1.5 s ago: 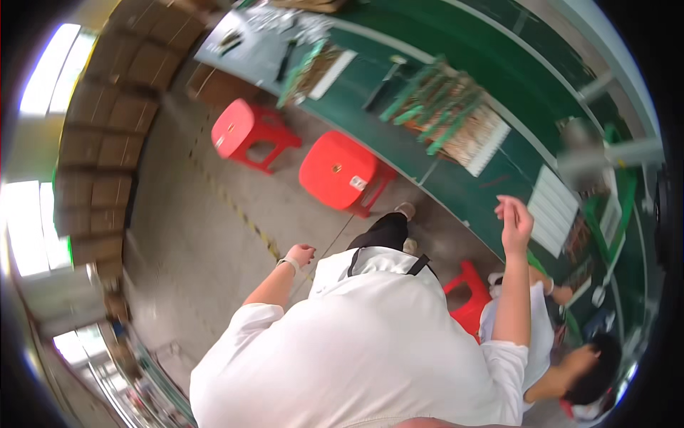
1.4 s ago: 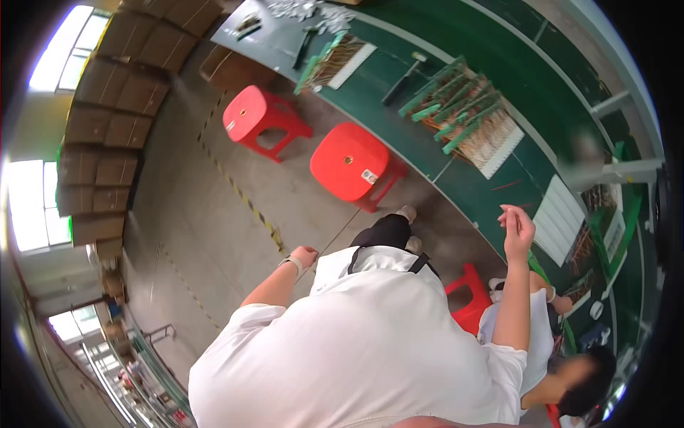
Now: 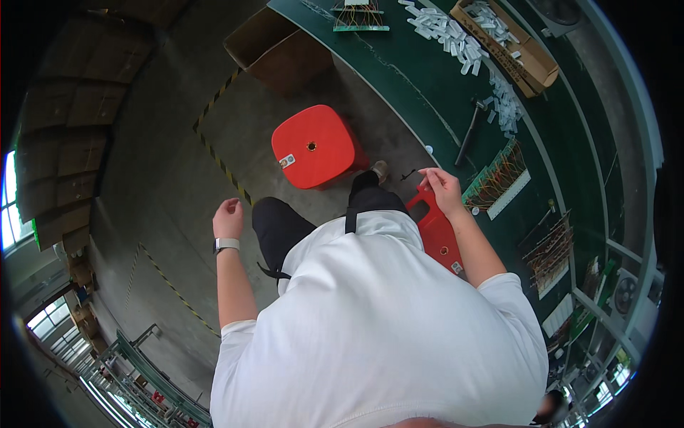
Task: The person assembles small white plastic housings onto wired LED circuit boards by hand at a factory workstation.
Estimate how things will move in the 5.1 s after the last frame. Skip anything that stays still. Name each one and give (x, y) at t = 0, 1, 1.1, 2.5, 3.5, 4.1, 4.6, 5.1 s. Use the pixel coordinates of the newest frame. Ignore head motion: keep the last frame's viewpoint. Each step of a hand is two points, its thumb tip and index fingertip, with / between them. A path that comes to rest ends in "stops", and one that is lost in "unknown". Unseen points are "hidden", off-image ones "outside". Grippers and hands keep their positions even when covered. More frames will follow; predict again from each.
small green circuit board wired to white LED tabs: (360, 21) (366, 20) (366, 22) (402, 54) (408, 50) stops
small green circuit board wired to white LED tabs: (357, 5) (372, 6) (372, 6) (422, 39) (426, 66) stops
left hand: (241, 203)/(238, 200) outside outside (426, 25)/(427, 24) (429, 49)/(434, 50) (430, 48)/(434, 49) (430, 47)/(429, 47) (429, 43)/(426, 41)
right hand: (430, 171)/(421, 173) (373, 8)/outside (372, 9)/outside (418, 54)/(429, 56) (440, 57)/(453, 61) (443, 59)/(450, 65) (443, 56)/(447, 57) (437, 56)/(445, 57)

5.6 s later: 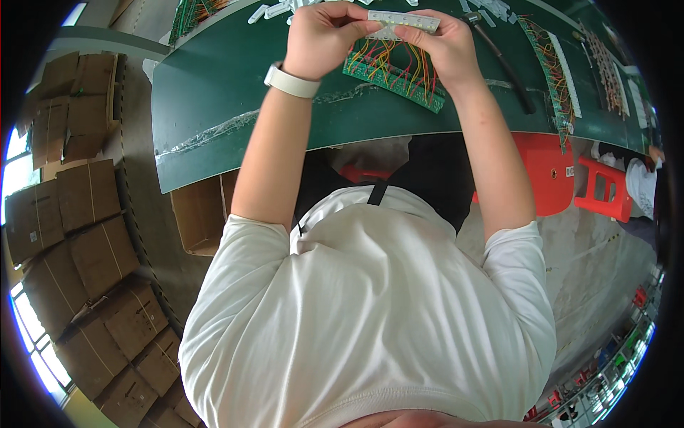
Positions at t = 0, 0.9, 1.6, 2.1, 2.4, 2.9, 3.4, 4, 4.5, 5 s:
small green circuit board wired to white LED tabs: (398, 66) (393, 89) (371, 75) (377, 72) (379, 74) (377, 77) (374, 83) (378, 79) (374, 83) (368, 84)
small green circuit board wired to white LED tabs: (393, 61) (388, 83) (362, 70) (370, 67) (374, 69) (371, 72) (369, 80) (373, 74) (370, 77) (367, 78)
left hand: (370, 24)/(365, 26) (359, 46)/(357, 42) (335, 28)/(333, 29) (364, 32)/(353, 26) (362, 25)/(347, 23) (363, 27)/(364, 32) (358, 25)/(356, 26) (332, 18)/(322, 0) (345, 19)/(337, 7) (343, 33)/(344, 33)
right hand: (400, 29)/(397, 19) (378, 53)/(376, 45) (381, 19)/(377, 12) (373, 34)/(375, 25) (374, 33)/(381, 23) (386, 31)/(380, 29) (376, 29)/(378, 28) (373, 28)/(374, 28) (379, 37)/(377, 33) (358, 51)/(377, 57)

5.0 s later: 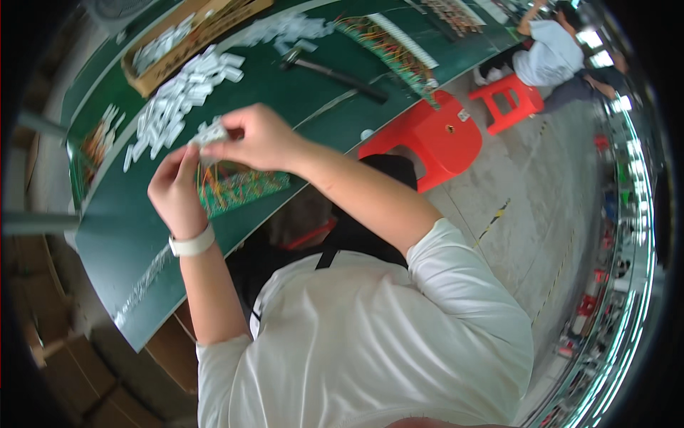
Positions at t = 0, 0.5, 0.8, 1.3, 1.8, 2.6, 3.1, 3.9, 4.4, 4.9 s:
small green circuit board wired to white LED tabs: (233, 178) (228, 176) (218, 184) (226, 194) (250, 172) (246, 168) (249, 167) (240, 171) (240, 175) (245, 177)
small green circuit board wired to white LED tabs: (229, 173) (227, 170) (217, 178) (224, 189) (244, 171) (239, 167) (242, 166) (233, 171) (234, 175) (239, 176)
left hand: (191, 146)/(193, 144) (196, 146)/(192, 150) (190, 150)/(184, 158) (193, 151)/(187, 157) (204, 136)/(199, 140) (209, 130)/(208, 131) (211, 129)/(206, 128) (210, 127)/(212, 125) (211, 127)/(212, 125) (194, 130)/(186, 127)
right hand: (208, 155)/(229, 149) (214, 146)/(220, 140) (216, 142)/(221, 135) (212, 146)/(228, 148) (218, 135)/(219, 125) (226, 127)/(227, 115) (231, 124)/(232, 113) (228, 122)/(229, 127) (228, 126)/(225, 128) (214, 121)/(214, 111)

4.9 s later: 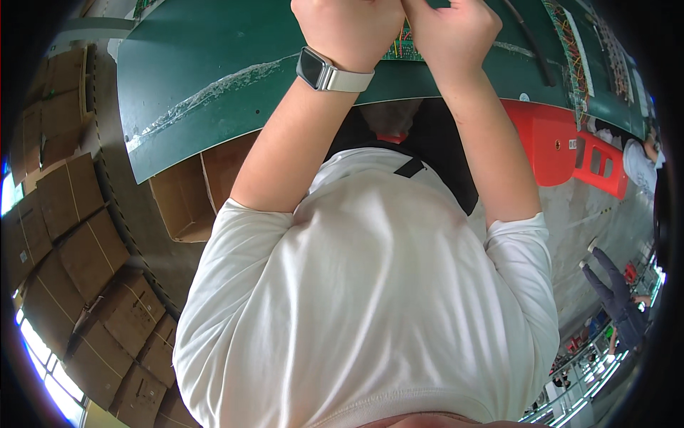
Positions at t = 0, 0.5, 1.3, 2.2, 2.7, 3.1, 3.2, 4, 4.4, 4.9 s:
small green circuit board wired to white LED tabs: (402, 45) (386, 34) (369, 14) stops
small green circuit board wired to white LED tabs: (401, 39) (381, 27) outside hidden hidden outside outside outside stops
right hand: outside outside (443, 42)/(445, 29) (421, 78)/(418, 63) (422, 79)/(420, 63) (425, 83)/(424, 67) (425, 84)/(424, 67) (422, 76)/(419, 56) stops

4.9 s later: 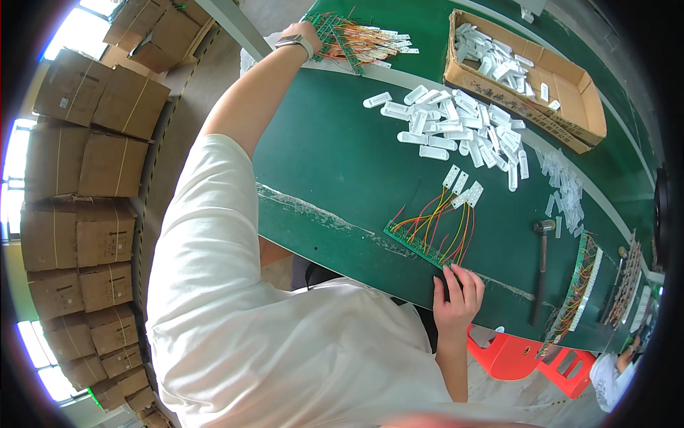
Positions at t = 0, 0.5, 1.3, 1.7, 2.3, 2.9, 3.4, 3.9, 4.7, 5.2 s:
small green circuit board wired to white LED tabs: (434, 225) (434, 225) (434, 225) (440, 226) (416, 226) hidden hidden hidden hidden hidden
long white LED panel wired to green circuit boards: (577, 289) (577, 289) (577, 289) (577, 289) (577, 289) (577, 289) (577, 289) (568, 289) (595, 280) (531, 280)
left hand: (321, 46)/(311, 51) (352, 39)/(343, 47) (336, 38)/(320, 40) (366, 190)/(352, 196) (383, 225)/(385, 223) outside (316, 20)/(311, 26) (323, 108)/(322, 103) (352, 194)/(359, 184) (505, 247)/(524, 200)

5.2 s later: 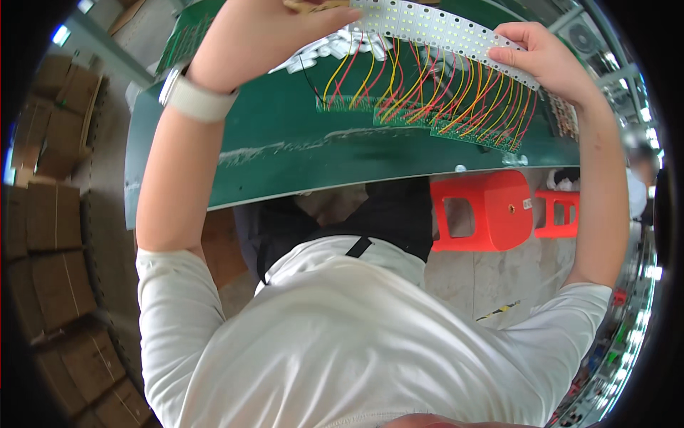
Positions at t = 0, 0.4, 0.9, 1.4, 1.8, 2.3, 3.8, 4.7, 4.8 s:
long white LED panel wired to green circuit boards: (433, 75) (368, 79) (341, 101) (325, 101) (335, 93) (322, 114) (352, 109) (316, 115) (316, 114)
left hand: (352, 12)/outside (320, 37)/(312, 29) (305, 48)/(294, 43) (295, 50)/(299, 39) (303, 34)/(297, 27) (295, 45)/(297, 37) (220, 67)/(212, 63) (291, 52)/(280, 58) (286, 58)/(270, 64)
right hand: (491, 55)/(488, 56) (414, 52)/(412, 47) (332, 56)/(332, 48) (325, 52)/(329, 52) (328, 42)/(335, 34) (317, 47)/(320, 44) (365, 79)/(362, 59) (316, 77)/(326, 64) (314, 77)/(323, 65)

